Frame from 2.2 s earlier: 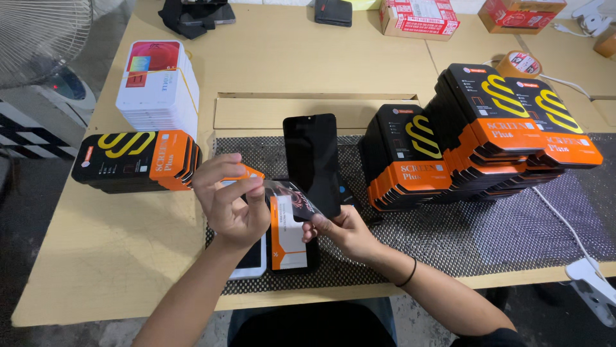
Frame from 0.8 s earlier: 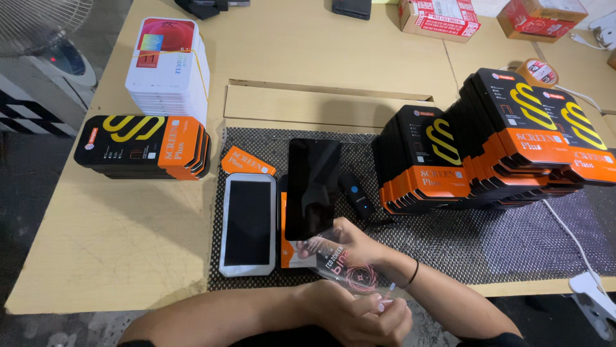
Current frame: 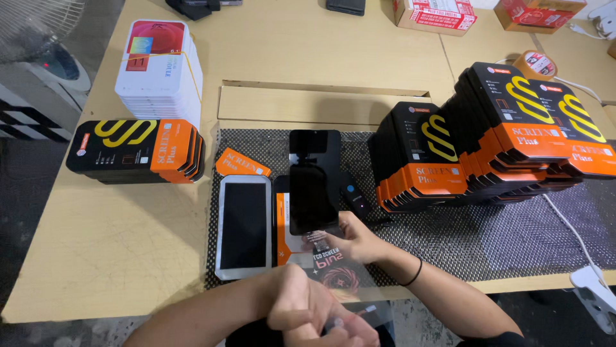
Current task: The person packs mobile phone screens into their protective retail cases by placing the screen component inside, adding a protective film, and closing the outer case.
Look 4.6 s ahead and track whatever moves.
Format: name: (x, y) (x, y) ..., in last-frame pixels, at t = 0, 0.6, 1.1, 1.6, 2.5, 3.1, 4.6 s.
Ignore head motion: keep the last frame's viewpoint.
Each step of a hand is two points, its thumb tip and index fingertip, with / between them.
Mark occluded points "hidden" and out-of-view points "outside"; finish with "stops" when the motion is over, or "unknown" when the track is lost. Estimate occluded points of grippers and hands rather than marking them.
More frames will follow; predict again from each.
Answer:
phone screen with orange back: (315, 183) (328, 196) (317, 182) (323, 165) (336, 158) (314, 185) (301, 153)
clear printed protective film: (339, 275) (324, 282) (318, 255) (330, 219) (341, 226) (314, 185) hidden
left hand: (373, 344)/(366, 337) (329, 334)/(332, 329) (316, 288)/(312, 285) (344, 264)/(334, 229) (336, 211)/(333, 198) (317, 169)/(314, 165) (296, 160)/(300, 146)
right hand: (314, 234)/(307, 242) (317, 241)/(306, 246) (320, 234)/(332, 241) (325, 207)/(326, 222) (327, 214)/(327, 221) (321, 236)/(319, 247) (332, 208)/(336, 186)

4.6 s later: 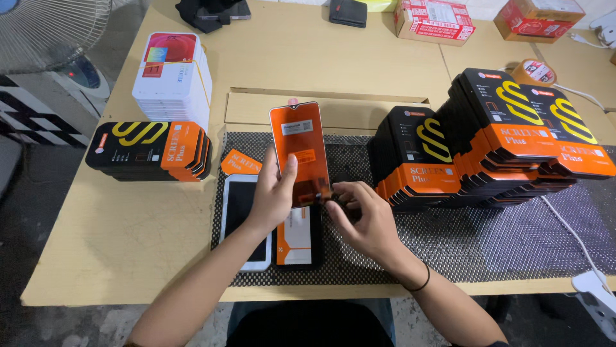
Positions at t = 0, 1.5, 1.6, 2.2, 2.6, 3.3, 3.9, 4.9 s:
phone screen with orange back: (300, 154) (329, 149) (330, 149) (333, 156) (325, 148) (283, 119) (307, 140) (270, 121)
left hand: (295, 160)/(300, 148) (322, 181)/(327, 157) (322, 182)/(326, 157) (333, 189)/(336, 166) (324, 183)/(325, 160) (287, 153)/(283, 132) (307, 163)/(305, 152) (281, 149)/(260, 132)
right hand: (329, 206)/(334, 185) (333, 205)/(334, 171) (334, 205)/(334, 170) (324, 210)/(341, 173) (329, 206)/(330, 176) (309, 243)/(307, 239) (327, 244)/(323, 236) (343, 204)/(351, 179)

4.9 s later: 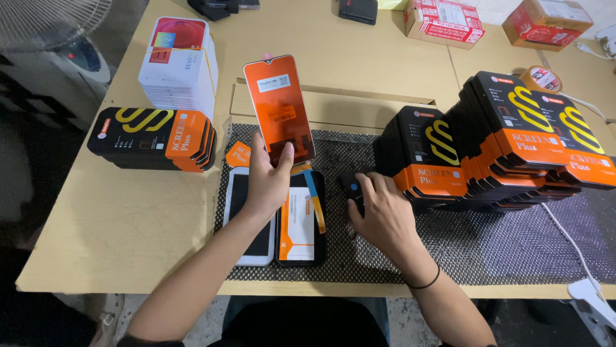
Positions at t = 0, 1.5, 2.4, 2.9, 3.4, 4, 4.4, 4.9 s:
phone screen with orange back: (280, 112) (304, 121) (317, 129) (322, 132) (309, 131) (329, 140) (348, 159) (365, 266)
black handheld barcode scanner: (353, 189) (368, 198) (374, 217) (375, 217) (359, 192) stops
left hand: (291, 141)/(269, 123) (306, 151)/(297, 132) (311, 157)/(307, 137) (314, 160)/(310, 138) (312, 161)/(310, 146) (321, 168)/(328, 155) (348, 215)/(344, 169) (316, 268)/(355, 249)
right hand: (349, 200)/(357, 175) (349, 201)/(360, 194) (364, 229)/(364, 217) (359, 221)/(364, 220) (352, 205)/(356, 194) (339, 215)/(350, 171) (340, 199)/(351, 198) (380, 256)/(371, 220)

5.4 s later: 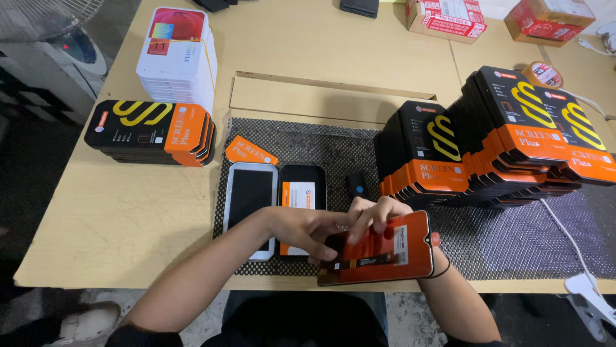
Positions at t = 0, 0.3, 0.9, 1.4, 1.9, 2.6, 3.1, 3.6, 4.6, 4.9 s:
phone screen with orange back: (375, 251) (370, 233) (324, 189) (314, 207) (312, 206) (302, 214) hidden hidden hidden hidden
clear printed protective film: hidden hidden (324, 189) (314, 205) (312, 204) (302, 213) hidden hidden hidden hidden
black case lid with yellow logo and white lining: (251, 204) (251, 204) (251, 204) (251, 204) (251, 204) (261, 209) (307, 214) (313, 228) (338, 167) (359, 160)
orange Screen Plus sleeve: (251, 152) (251, 152) (251, 152) (251, 152) (251, 152) (251, 152) (251, 152) (251, 152) (258, 157) (271, 160)
left hand: (335, 256)/(363, 240) (349, 243)/(365, 231) (282, 160)/(261, 142) (284, 165)/(263, 151) (269, 164)/(250, 149) (260, 152)/(254, 154) (318, 167)/(311, 155) (332, 198)/(318, 165) (278, 166)/(240, 136) (293, 178)/(260, 133)
right hand: (390, 252)/(377, 235) (379, 227)/(369, 224) (338, 186)/(350, 158) (328, 203)/(339, 162) (324, 203)/(338, 162) (312, 212)/(315, 191) (323, 212)/(321, 200) (327, 198)/(331, 176) (356, 181)/(351, 185) (365, 181)/(377, 170)

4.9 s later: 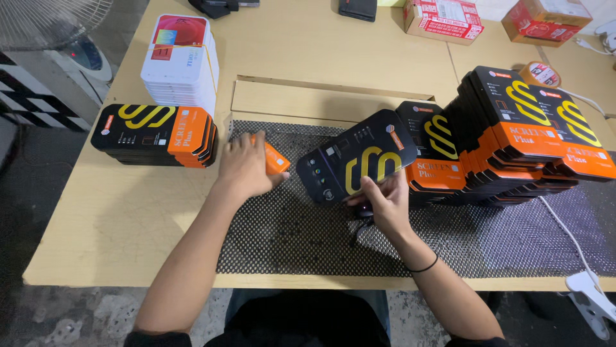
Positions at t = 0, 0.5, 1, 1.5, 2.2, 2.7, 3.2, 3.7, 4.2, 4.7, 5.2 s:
black case lid with yellow logo and white lining: (356, 159) (382, 149) (369, 156) (366, 158) (340, 184) (269, 152) (122, 125) (140, 125) stops
orange Screen Plus sleeve: (270, 159) (315, 162) (312, 173) (317, 175) (323, 220) (291, 190) (171, 130) (182, 126) stops
left hand: (293, 178)/(261, 135) (324, 192)/(320, 133) (320, 199)/(330, 149) (326, 201)/(332, 152) (323, 168)/(318, 130) (230, 110)/(235, 94) (51, 114)/(42, 107) (92, 114)/(77, 113) (332, 185)/(332, 176) (343, 201)/(346, 186) (343, 191)/(341, 190)
right hand: (364, 180)/(376, 170) (389, 166)/(405, 165) (374, 177)/(383, 169) (369, 183)/(375, 174) (355, 186)/(355, 174) (354, 187)/(337, 174) (351, 188)/(337, 185) (348, 190)/(335, 189) (342, 191)/(334, 191) (345, 192)/(341, 194) (396, 174)/(413, 148)

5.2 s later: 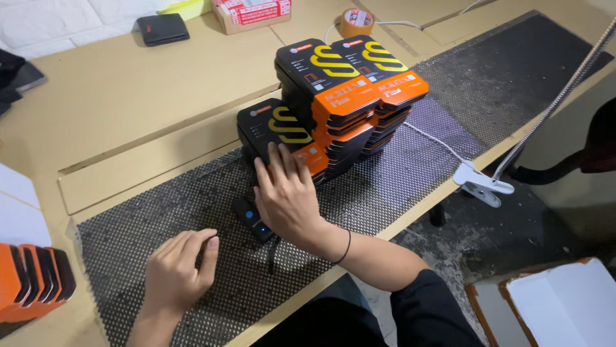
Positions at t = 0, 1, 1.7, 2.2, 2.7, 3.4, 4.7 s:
black retail case with yellow logo: (279, 135) (188, 233) (221, 201) (246, 188) (268, 162) (219, 265) (220, 269)
orange Screen Plus sleeve: (310, 159) (219, 266) (217, 261) (206, 240) (141, 243) (106, 268) (106, 268)
left hand: (213, 239)/(214, 236) (133, 219)/(125, 210) (188, 252)/(132, 210) (234, 256)/(155, 211) (184, 248)/(95, 218) (197, 233)/(175, 208) (203, 233)/(188, 228)
right hand: (258, 188)/(257, 158) (195, 302)/(176, 271) (223, 233)/(228, 227) (230, 225)/(238, 205) (258, 190)/(257, 167) (208, 275)/(214, 243) (217, 281)/(234, 274)

